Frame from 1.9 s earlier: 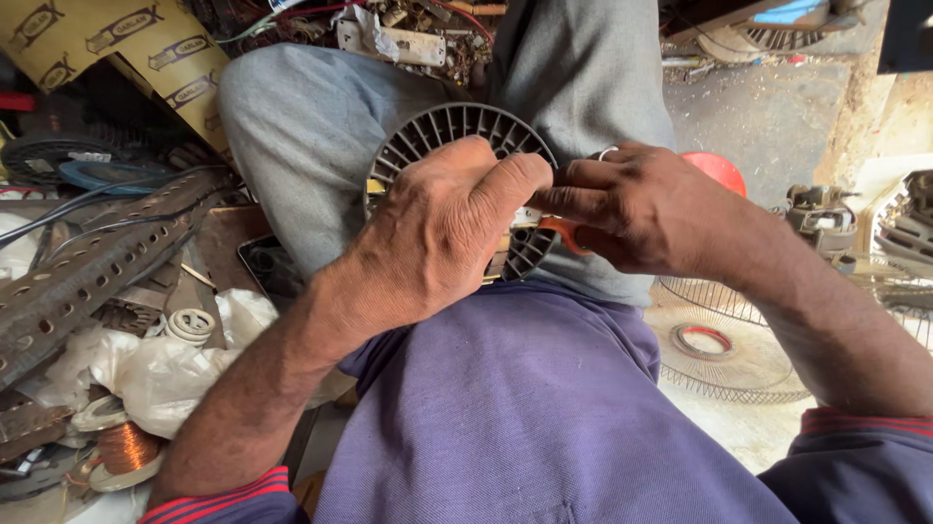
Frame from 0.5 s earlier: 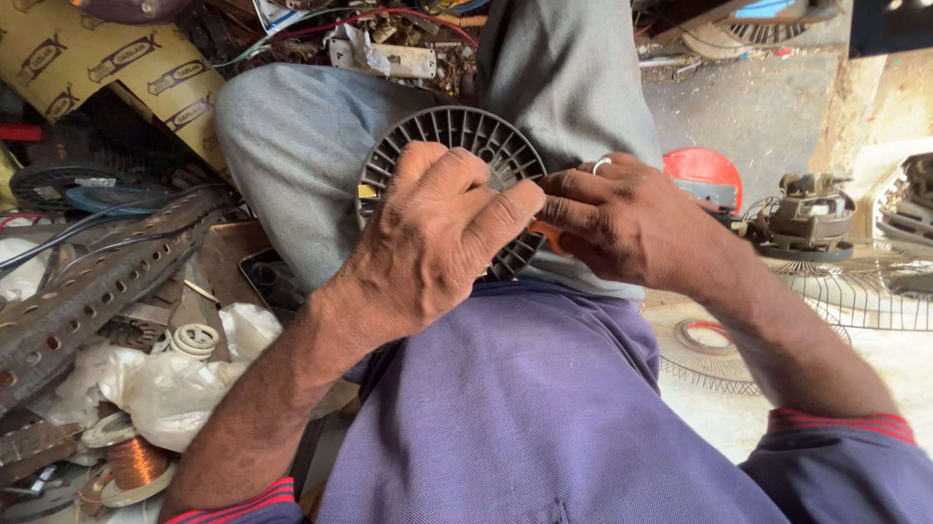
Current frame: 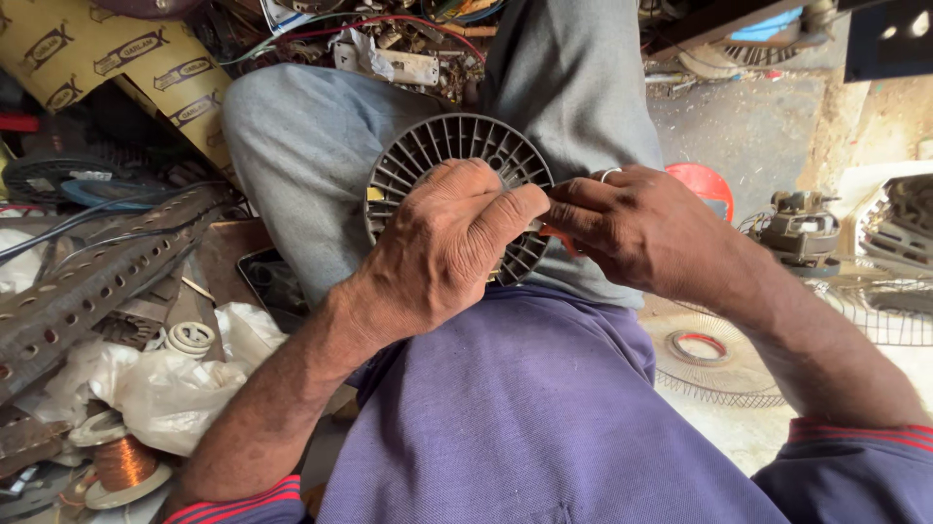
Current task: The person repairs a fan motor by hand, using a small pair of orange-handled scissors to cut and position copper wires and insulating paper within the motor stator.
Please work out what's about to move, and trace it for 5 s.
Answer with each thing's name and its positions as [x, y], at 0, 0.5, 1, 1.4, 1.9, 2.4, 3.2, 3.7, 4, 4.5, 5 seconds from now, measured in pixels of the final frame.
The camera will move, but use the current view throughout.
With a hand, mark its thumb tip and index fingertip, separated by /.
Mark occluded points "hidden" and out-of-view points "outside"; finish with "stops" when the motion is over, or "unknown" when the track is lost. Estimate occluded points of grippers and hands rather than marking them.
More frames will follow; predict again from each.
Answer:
orange-handled scissors: [548, 230] [541, 223] [536, 202] [360, 203] [365, 226] [401, 204] [390, 200] hidden hidden hidden hidden
copper-wound motor stator with shaft: hidden [470, 236] [438, 238] stops
left hand: [516, 217]/[548, 185] [439, 208]/[438, 180] [412, 251]/[391, 217] [380, 217]/[362, 174] [342, 198]/[347, 172] [393, 232]/[381, 201] [428, 156]/[409, 121] [378, 281]/[391, 275] [399, 276]/[403, 272] [428, 273]/[428, 265] [420, 197]/[408, 152]
right hand: [559, 251]/[542, 219] [566, 242]/[536, 199] [539, 232]/[582, 153] [429, 283]/[410, 221] [490, 285]/[483, 208] [611, 216]/[639, 158] [616, 149]/[634, 123] [641, 32]/outside [648, 23]/outside [633, 35]/[655, 8] [601, 12]/outside

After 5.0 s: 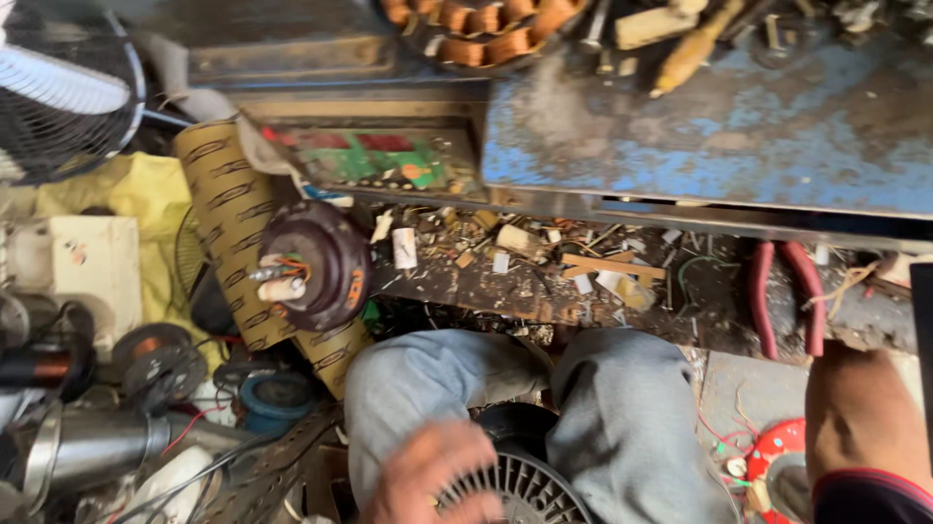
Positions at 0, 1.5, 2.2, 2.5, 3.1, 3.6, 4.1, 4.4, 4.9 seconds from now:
left hand: [487, 497]/[482, 451] [552, 276]/[523, 225] [483, 232]/[456, 194] [498, 240]/[453, 186] [474, 253]/[453, 208] [568, 51]/outside outside outside outside
right hand: [704, 241]/[730, 217] [601, 422]/[618, 388] [510, 411]/[506, 384] [519, 430]/[519, 399] [519, 427]/[517, 397] [535, 422]/[535, 396] [533, 424]/[531, 397] [534, 428]/[530, 400] [536, 432]/[533, 404]

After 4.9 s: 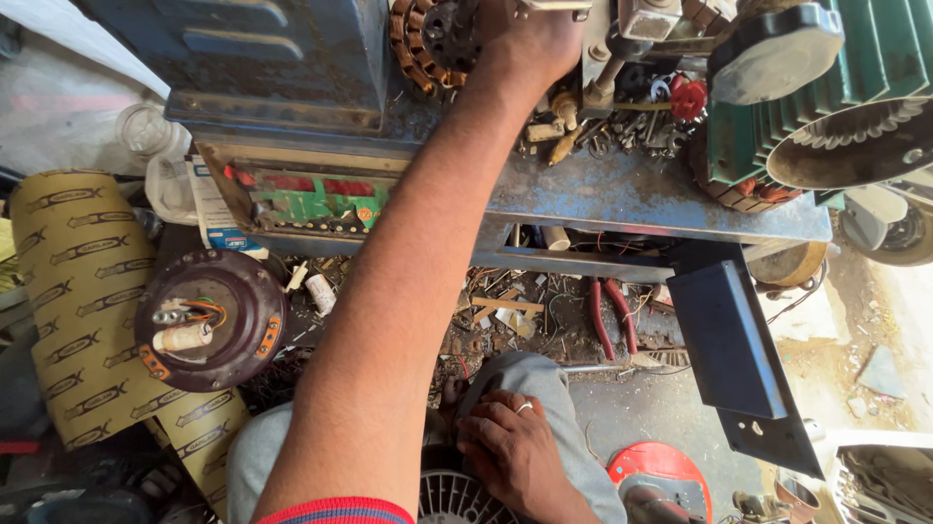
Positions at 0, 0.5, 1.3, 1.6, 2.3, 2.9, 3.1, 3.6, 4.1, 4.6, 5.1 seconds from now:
thin pointed metal blade: hidden [500, 101] outside outside outside hidden hidden hidden outside outside hidden
left hand: [568, 9]/[561, 21] [507, 146]/[500, 151] outside outside outside outside outside outside outside outside outside
right hand: [466, 449]/[461, 420] [486, 462]/[489, 418] outside/[436, 498] outside/[437, 502] outside/[438, 498] outside/[436, 501] outside/[436, 500] outside/[438, 505] outside/[433, 496] outside/[437, 494] outside/[444, 500]

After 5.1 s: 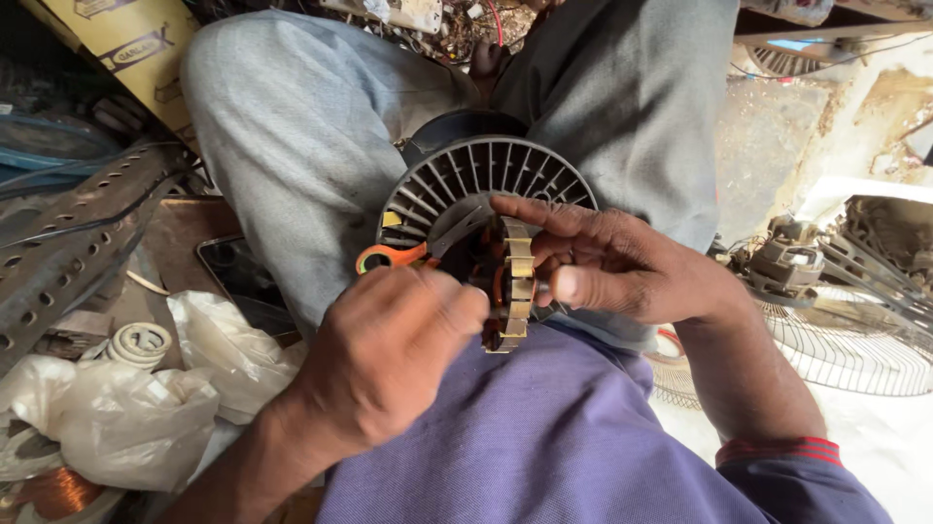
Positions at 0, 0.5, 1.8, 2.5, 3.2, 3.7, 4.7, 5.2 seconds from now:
thin pointed metal blade: hidden hidden [472, 322] hidden hidden [500, 309] hidden hidden
left hand: [463, 316]/[464, 294] [481, 332]/[478, 301] [446, 309]/[456, 296] [485, 315]/[483, 288] [475, 356]/[483, 315] [475, 309]/[476, 297] [479, 315]/[482, 287] [482, 316]/[476, 290]
right hand: [553, 298]/[500, 206] [547, 321]/[498, 205] [543, 307]/[497, 206] [563, 341]/[500, 205] [556, 320]/[502, 214] [536, 322]/[507, 226] [546, 330]/[508, 216] [543, 319]/[503, 221]

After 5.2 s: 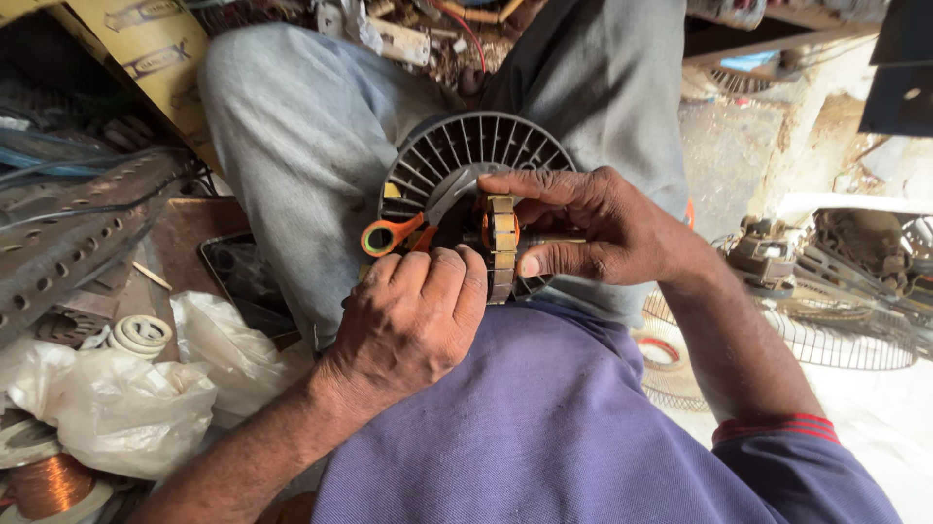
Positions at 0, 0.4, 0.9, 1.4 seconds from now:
left hand: [469, 271]/[462, 248] [431, 262]/[436, 244] [486, 263]/[478, 260] [475, 287]/[481, 253]

